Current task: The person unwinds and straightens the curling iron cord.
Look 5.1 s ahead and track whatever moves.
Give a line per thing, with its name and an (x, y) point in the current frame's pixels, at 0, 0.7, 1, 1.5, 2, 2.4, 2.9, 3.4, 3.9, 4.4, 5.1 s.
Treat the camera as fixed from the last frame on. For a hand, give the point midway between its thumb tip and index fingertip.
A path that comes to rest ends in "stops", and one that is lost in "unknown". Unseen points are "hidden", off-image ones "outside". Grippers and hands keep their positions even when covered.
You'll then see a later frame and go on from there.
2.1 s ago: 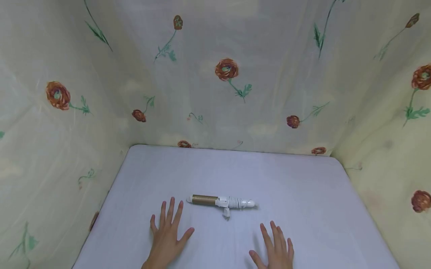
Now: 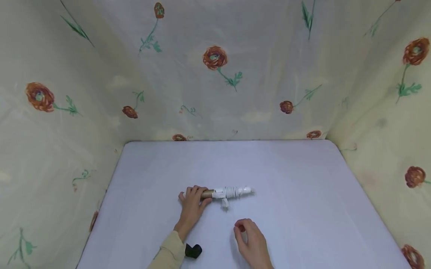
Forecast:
white and gold curling iron with cord: (218, 194) (221, 196) (220, 196) (219, 202) (219, 202) (220, 202) (219, 203) (218, 203) (218, 206) (216, 210) (217, 212)
left hand: (219, 190) (222, 192) (222, 193) (221, 198) (221, 200) (221, 199) (221, 200) (221, 199) (220, 202) (217, 205) (217, 208)
right hand: (242, 219) (233, 199) (234, 199) (236, 202) (237, 202) (237, 200) (237, 198) (238, 194) stops

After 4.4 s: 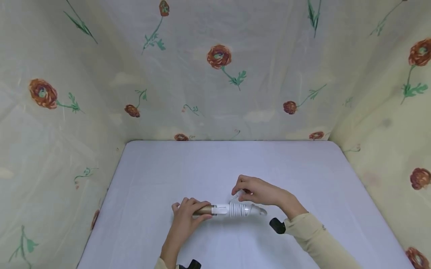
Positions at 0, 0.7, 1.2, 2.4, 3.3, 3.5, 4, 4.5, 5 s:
white and gold curling iron with cord: (219, 210) (219, 212) (218, 206) (216, 198) (214, 198) stops
left hand: (220, 205) (219, 208) (219, 203) (218, 194) stops
right hand: (242, 193) (242, 196) (241, 199) (233, 211) (233, 209) (234, 208) (233, 207) (235, 205) (237, 201)

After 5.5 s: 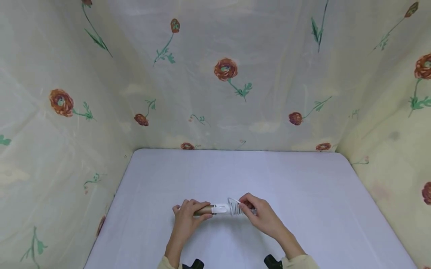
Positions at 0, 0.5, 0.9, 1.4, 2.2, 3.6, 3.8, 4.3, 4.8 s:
right hand: (245, 200) (247, 194) (247, 191) (249, 191) (249, 196) (244, 212) (244, 215) (240, 221) (242, 218)

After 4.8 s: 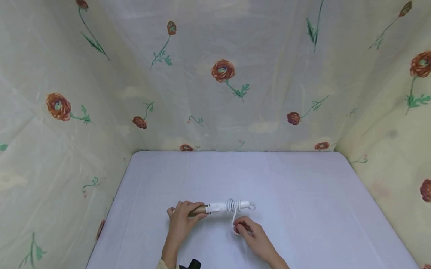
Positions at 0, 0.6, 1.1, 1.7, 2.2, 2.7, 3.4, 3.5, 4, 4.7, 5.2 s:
white and gold curling iron with cord: (211, 208) (215, 209) (215, 208) (215, 210) (215, 210) (215, 213) (214, 215) (214, 215) (215, 217) (214, 214) (213, 211)
right hand: (242, 219) (247, 215) (246, 216) (247, 218) (248, 207) (248, 198) (251, 194) (252, 195) (250, 203) (249, 210) (246, 211)

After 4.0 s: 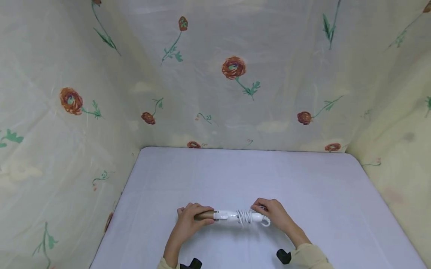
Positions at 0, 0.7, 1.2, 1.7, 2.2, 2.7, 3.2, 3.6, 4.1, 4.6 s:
white and gold curling iron with cord: (221, 215) (220, 212) (220, 210) (220, 208) (219, 213) (223, 225) (224, 225) (224, 224) (224, 229) (224, 228)
left hand: (222, 210) (222, 207) (222, 206) (222, 204) (222, 209) (224, 219) stops
right hand: (257, 203) (256, 210) (253, 210) (252, 213) (257, 216) (254, 217) (258, 208) (259, 204) (259, 203) (257, 207)

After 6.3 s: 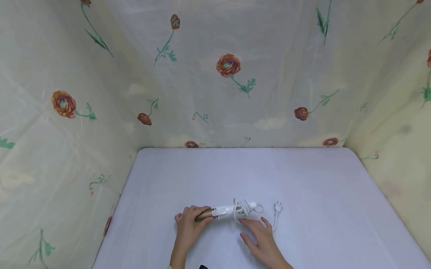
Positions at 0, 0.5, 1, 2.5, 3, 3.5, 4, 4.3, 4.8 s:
white and gold curling iron with cord: (218, 212) (220, 212) (221, 213) (222, 214) (221, 216) (221, 218) (219, 216) (217, 213) (217, 204)
right hand: (247, 220) (247, 224) (250, 225) (250, 220) (252, 212) (257, 202) (259, 192) (259, 192) (259, 197)

